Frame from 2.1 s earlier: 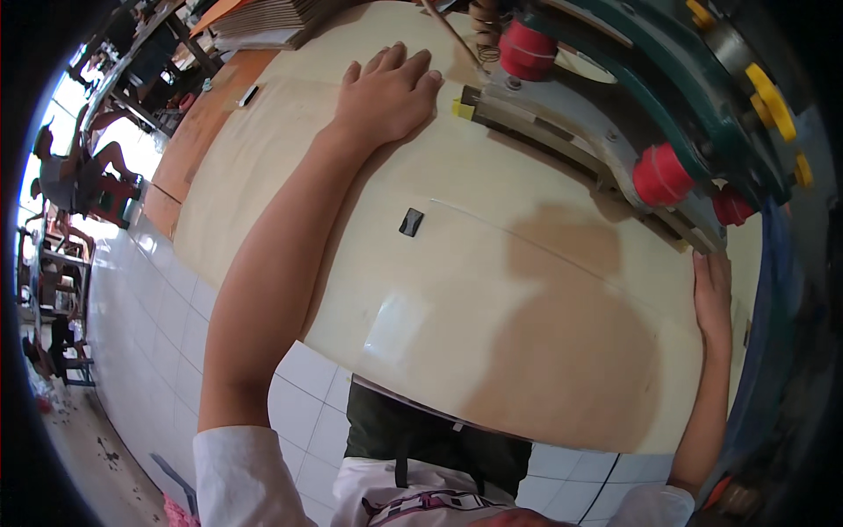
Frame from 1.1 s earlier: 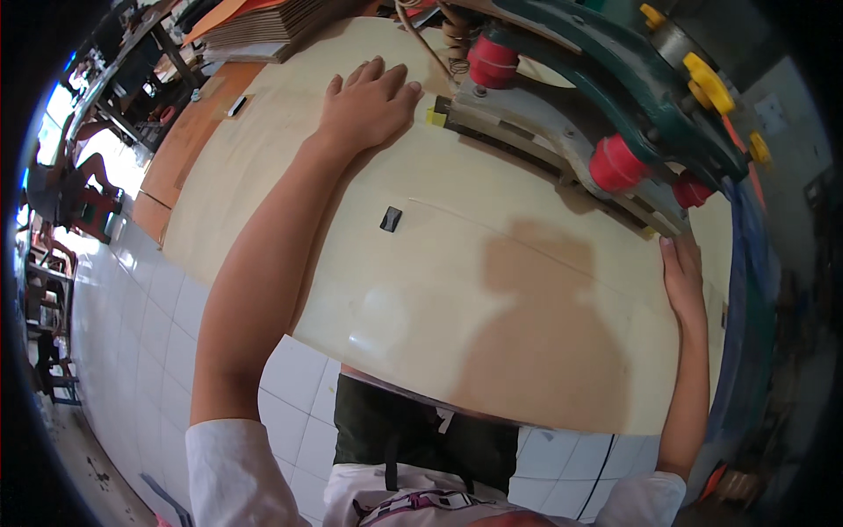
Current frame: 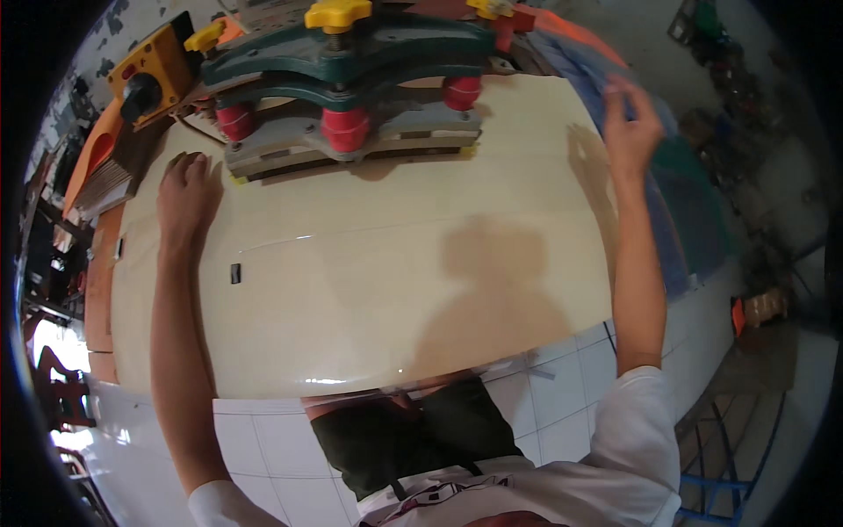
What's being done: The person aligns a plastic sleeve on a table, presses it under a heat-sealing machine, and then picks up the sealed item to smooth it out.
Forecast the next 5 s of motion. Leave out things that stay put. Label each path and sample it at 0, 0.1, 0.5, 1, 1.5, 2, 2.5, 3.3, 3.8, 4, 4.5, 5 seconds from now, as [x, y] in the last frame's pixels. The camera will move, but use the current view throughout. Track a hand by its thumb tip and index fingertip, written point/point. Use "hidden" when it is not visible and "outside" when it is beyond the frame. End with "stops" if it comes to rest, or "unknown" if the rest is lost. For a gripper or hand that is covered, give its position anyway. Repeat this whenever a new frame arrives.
clear plastic sleeve: [632, 178] [665, 177] [662, 194] [668, 193] [667, 185] [679, 180] [666, 180] stops
clear plastic sleeve: hidden hidden hidden hidden hidden hidden hidden hidden [405, 391] [398, 396] [422, 374] [423, 352]
left hand: [199, 159]/[197, 156] [195, 163]/[191, 158] [192, 162]/[191, 158] [201, 163]/[197, 159] [202, 162]/[197, 158] [208, 162]/[205, 158] [210, 160]/[206, 156] [206, 164]/[202, 161] [209, 162]/[205, 160] [210, 160]/[207, 156] [217, 163]/[213, 156] [218, 163]/[215, 155]
right hand: [613, 89]/[610, 79] [655, 88]/[654, 81] [683, 250]/[694, 242] [699, 261]/[698, 254] [717, 239]/[714, 243] [734, 220]/[731, 225] [775, 169]/[773, 156] [563, 363]/[570, 367] [360, 451]/[353, 449] [362, 516]/[353, 511] [592, 358]/[578, 335] [615, 335]/[614, 316]

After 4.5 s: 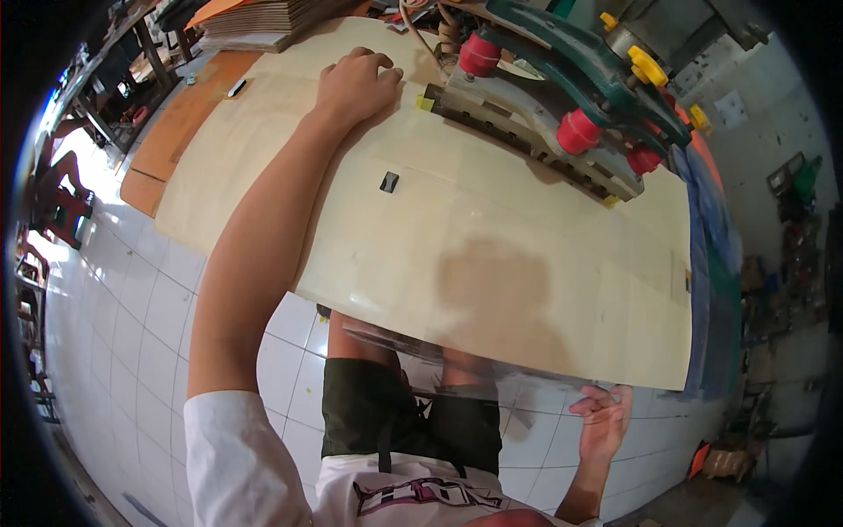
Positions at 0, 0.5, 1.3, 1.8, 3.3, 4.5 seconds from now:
clear plastic sleeve: [474, 362] [487, 343] [481, 272] [478, 263] stops
left hand: [394, 76]/[386, 68] [395, 76]/[389, 68] [386, 78]/[375, 78] [426, 138]/[386, 131] [414, 160]/[383, 141] [416, 155]/[385, 142]
right hand: [623, 409]/[614, 388] [651, 396]/[650, 383] [631, 263]/[621, 251] [616, 269]/[611, 257] [601, 258]/[597, 251] [601, 262]/[596, 255]

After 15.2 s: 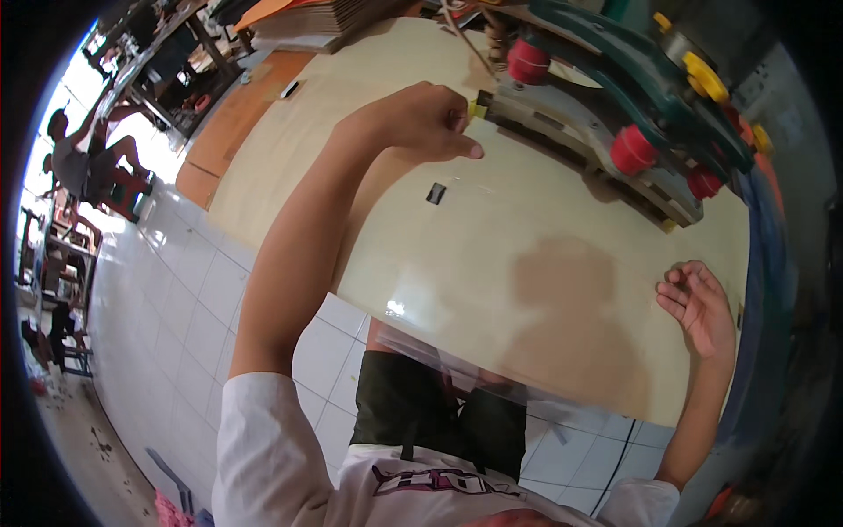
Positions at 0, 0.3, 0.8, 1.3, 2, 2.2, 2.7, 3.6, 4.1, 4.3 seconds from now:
clear plastic sleeve: [527, 270] [522, 272] [550, 276] [546, 273] [553, 279] [603, 305] [737, 376] [745, 365] [763, 366] [752, 360]
left hand: [474, 151]/[441, 135] [479, 151]/[444, 135] [470, 148]/[439, 131] [468, 149]/[436, 132] [463, 139]/[434, 128] [461, 139]/[435, 127] [454, 133]/[432, 124] [470, 134]/[441, 125] stops
right hand: [694, 273]/[684, 269] [693, 273]/[684, 260] [670, 276]/[663, 271] [655, 283]/[650, 282] [672, 291]/[667, 289] [713, 293]/[709, 290] [784, 344]/[790, 336] [738, 427]/[737, 429] [750, 434]/[743, 438] [751, 437]/[747, 442]

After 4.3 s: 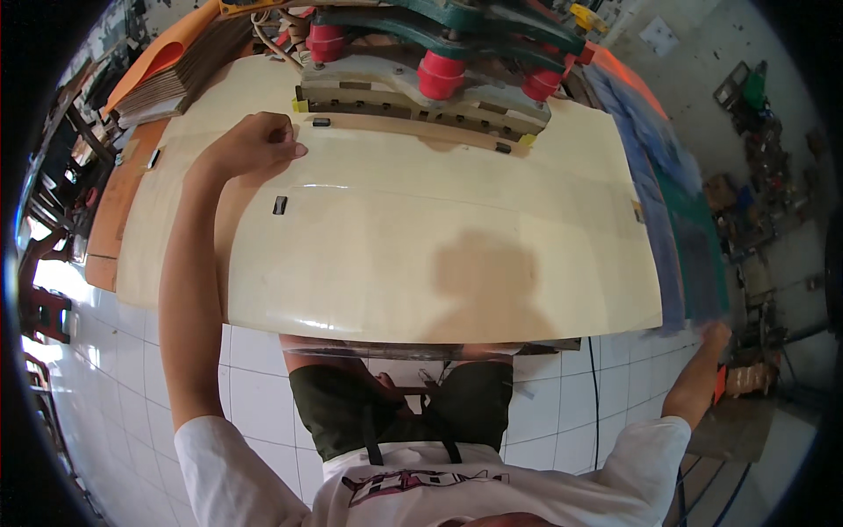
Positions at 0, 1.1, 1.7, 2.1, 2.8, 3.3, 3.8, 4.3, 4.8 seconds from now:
clear plastic sleeve: hidden [419, 376] [402, 363] [389, 353] [387, 259] [386, 259] [386, 259] [396, 249] [397, 249]
right hand: [724, 316]/[723, 322] [451, 398]/[445, 393] [401, 380]/[388, 364] [401, 403]/[389, 396] [425, 370]/[394, 384] [422, 361]/[395, 380] [422, 359]/[398, 383] [434, 358]/[403, 374] [440, 355]/[404, 369]

